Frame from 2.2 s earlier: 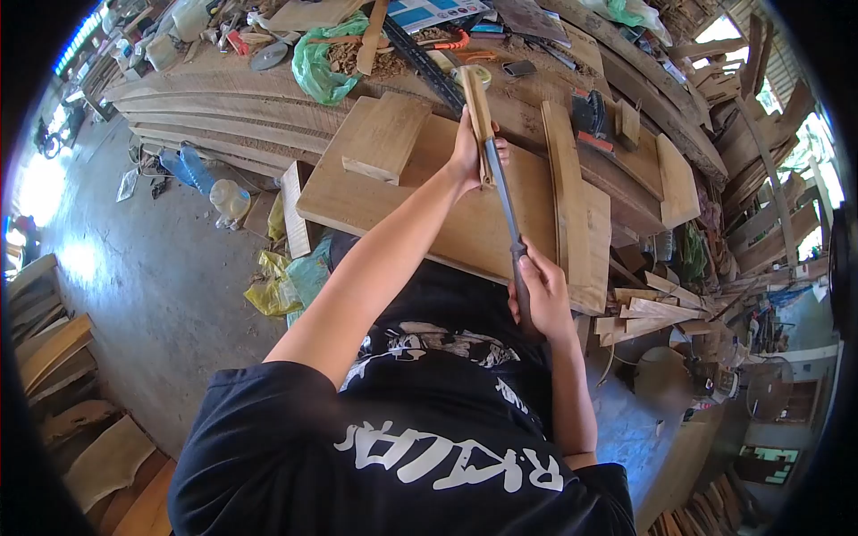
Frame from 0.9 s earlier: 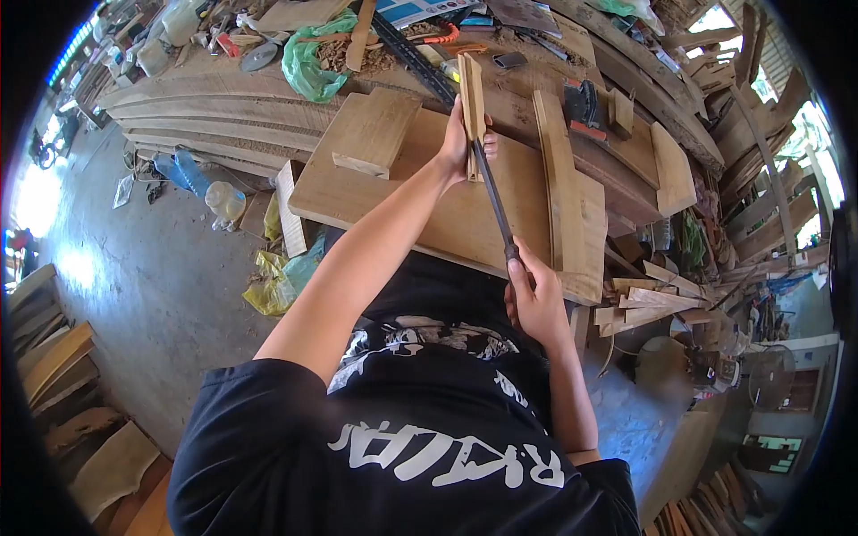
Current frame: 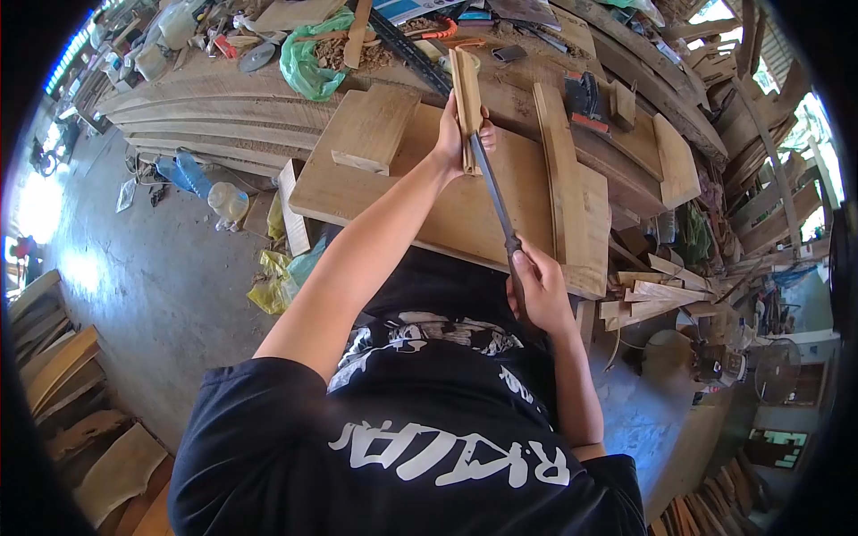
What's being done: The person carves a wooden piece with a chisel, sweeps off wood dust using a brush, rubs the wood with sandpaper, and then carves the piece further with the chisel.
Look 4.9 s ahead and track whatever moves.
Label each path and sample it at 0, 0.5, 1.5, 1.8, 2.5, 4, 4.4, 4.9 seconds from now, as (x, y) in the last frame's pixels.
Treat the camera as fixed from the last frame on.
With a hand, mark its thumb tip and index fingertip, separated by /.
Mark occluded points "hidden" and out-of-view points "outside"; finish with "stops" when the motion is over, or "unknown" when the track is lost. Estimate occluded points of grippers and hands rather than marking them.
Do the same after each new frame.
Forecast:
long chisel with dark handle: (508, 230) (504, 226) (506, 214) (518, 229) (504, 222) (505, 211) (506, 228) (508, 225)

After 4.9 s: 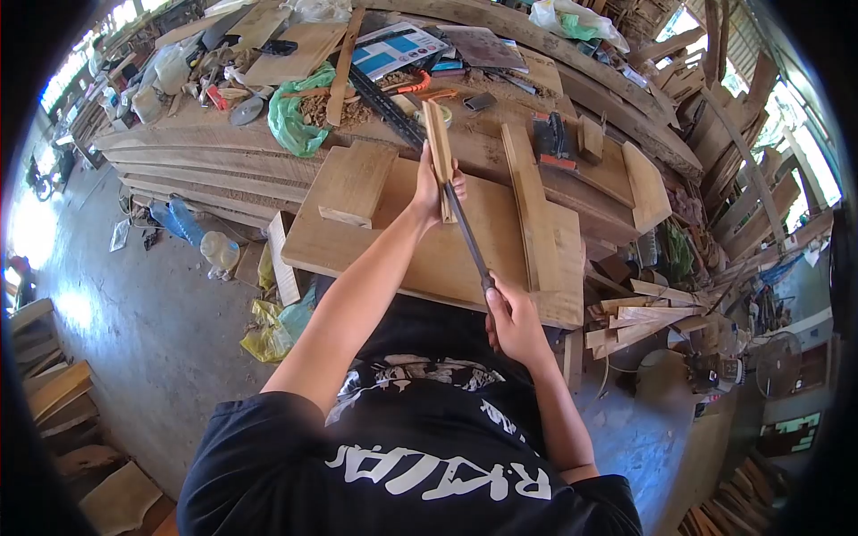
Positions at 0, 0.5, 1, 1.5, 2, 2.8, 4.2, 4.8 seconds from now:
grooved wooden piece: (440, 157) (431, 152) (423, 150) (431, 154) (443, 158) (423, 150) (446, 164) (452, 161)
left hand: (425, 143)/(455, 168) (415, 139)/(446, 162) (407, 136)/(438, 158) (414, 138)/(448, 163) (426, 140)/(458, 168) (405, 137)/(438, 159) (431, 148)/(463, 177) (470, 171)/(472, 177)
right hand: (491, 293)/(486, 276) (489, 296)/(482, 279) (481, 290)/(476, 273) (480, 283)/(476, 263) (485, 279)/(481, 259) (484, 287)/(471, 301) (486, 279)/(472, 291) (471, 288)/(467, 288)

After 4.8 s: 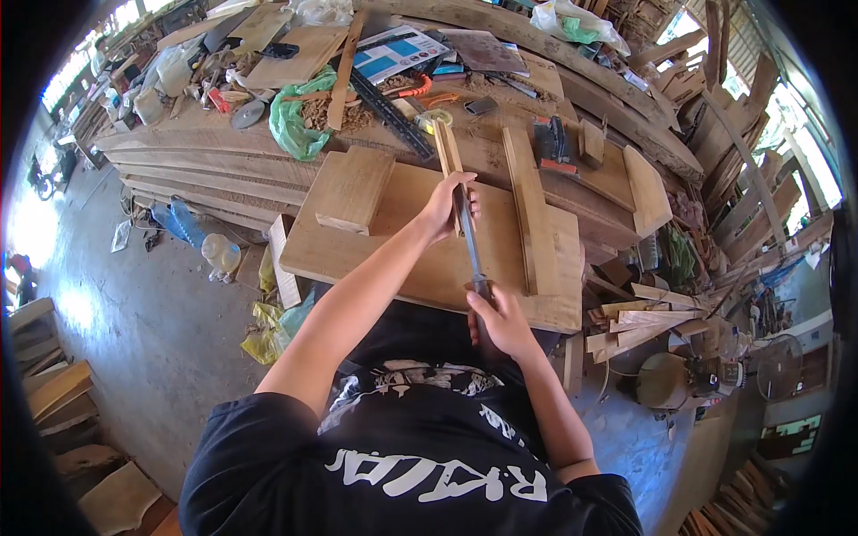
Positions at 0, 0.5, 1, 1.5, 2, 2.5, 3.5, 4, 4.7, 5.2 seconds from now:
grooved wooden piece: (452, 166) (448, 161) (456, 153) (522, 142) (525, 162) (522, 168) (562, 155) (519, 171) (552, 158) (520, 195)
long chisel with dark handle: (476, 271) (469, 273) (475, 283) (498, 292) (497, 280) (493, 277) (476, 244) (451, 215) (434, 222) (436, 239)
left hand: (471, 176)/(472, 182) (468, 183)/(469, 176) (472, 180)/(477, 171) (522, 193)/(525, 176) (517, 202)/(509, 196) (508, 192)/(508, 209) (476, 288)/(466, 279) (425, 266)/(397, 257) (411, 274)/(399, 275) (415, 285)/(406, 301)
right hand: (471, 294)/(467, 294) (475, 306)/(492, 279) (478, 258)/(465, 245) (485, 260)/(484, 251) (476, 243)/(450, 233) (476, 235)/(453, 230) (492, 176)/(476, 158) (509, 144)/(513, 118) (574, 125)/(588, 105) (533, 152)/(547, 134)

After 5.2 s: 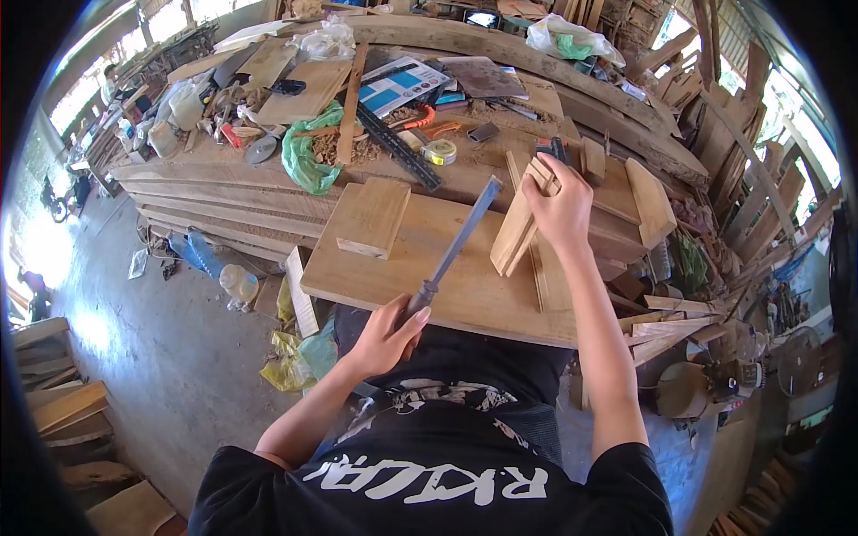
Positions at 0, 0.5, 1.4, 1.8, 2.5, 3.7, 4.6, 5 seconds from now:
grooved wooden piece: (521, 218) (529, 212) (534, 233) (526, 241) (521, 244) (525, 245) (530, 252) (529, 252)
long chisel with dark handle: (444, 265) (453, 292) (474, 306) (480, 298) (484, 289) (489, 301) (450, 327) (472, 314)
left hand: (426, 309)/(418, 325) (435, 328)/(430, 342) (456, 327)/(454, 345) (465, 317)/(464, 337) (471, 305)/(468, 327) (474, 332)/(461, 344) (431, 349)/(421, 363) (454, 338)/(434, 353)
right hand: (531, 177)/(542, 157) (552, 173)/(548, 167) (571, 199)/(545, 197) (561, 198)/(548, 193) (557, 197)/(544, 196) (579, 207)/(558, 201) (579, 218)/(567, 215) (577, 218)/(567, 218)

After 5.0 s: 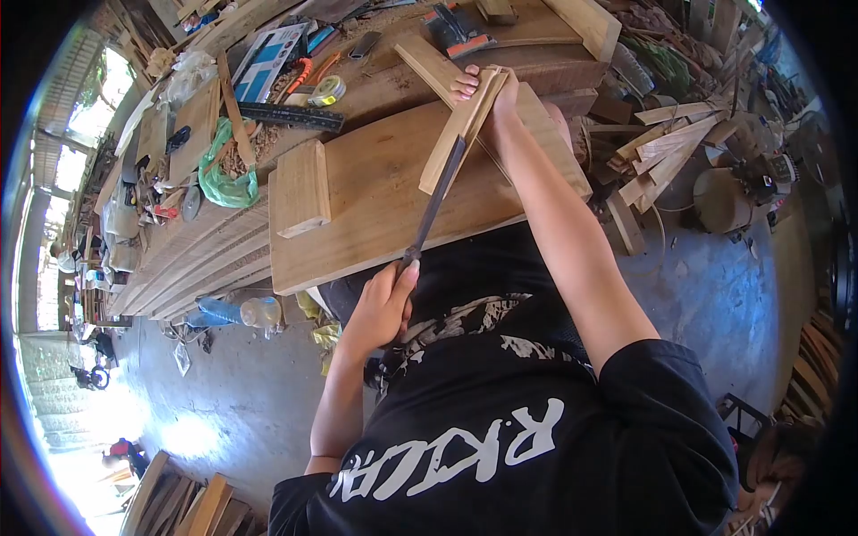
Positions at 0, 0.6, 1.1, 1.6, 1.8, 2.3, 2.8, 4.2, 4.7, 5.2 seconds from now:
long chisel with dark handle: (422, 230) (433, 201) (442, 186) (435, 187) (440, 173) (432, 182) (423, 200) (423, 210) (426, 204) (411, 238)
left hand: (415, 267)/(408, 291) (425, 227)/(421, 257) (440, 207)/(435, 239) (431, 211)/(425, 242) (439, 191)/(429, 222) (429, 203)/(418, 235) (418, 222)/(411, 256) (422, 247)/(409, 262) (422, 232)/(412, 257) (411, 260)/(398, 281)

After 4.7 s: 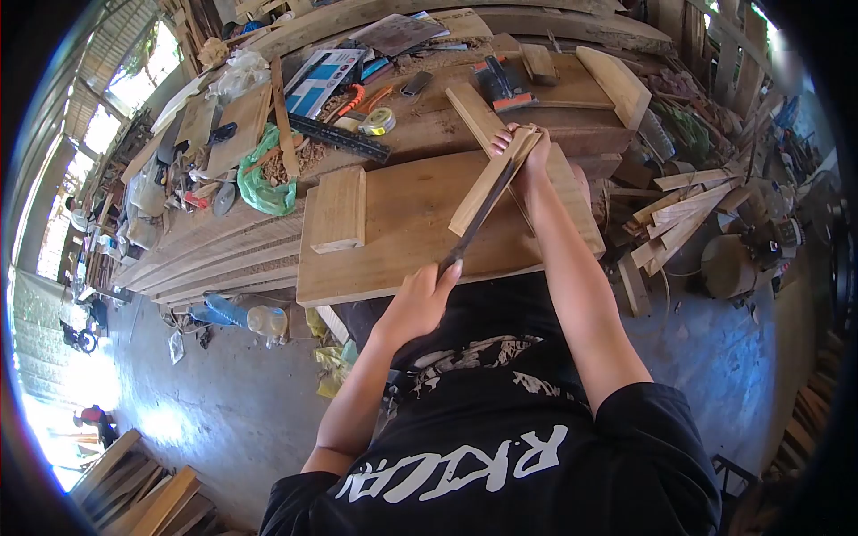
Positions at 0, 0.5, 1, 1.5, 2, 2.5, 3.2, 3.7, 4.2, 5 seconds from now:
long chisel with dark handle: (461, 244) (443, 272) (471, 229) (431, 284) (435, 285) (457, 261) (438, 282) (443, 278) (453, 267) (465, 200)
left hand: (455, 268)/(440, 291) (441, 292)/(424, 310) (472, 246)/(452, 270) (419, 303)/(414, 333) (418, 302)/(421, 335) (442, 280)/(446, 310) (424, 299)/(427, 331) (429, 297)/(431, 329) (438, 288)/(440, 321) (458, 217)/(469, 243)

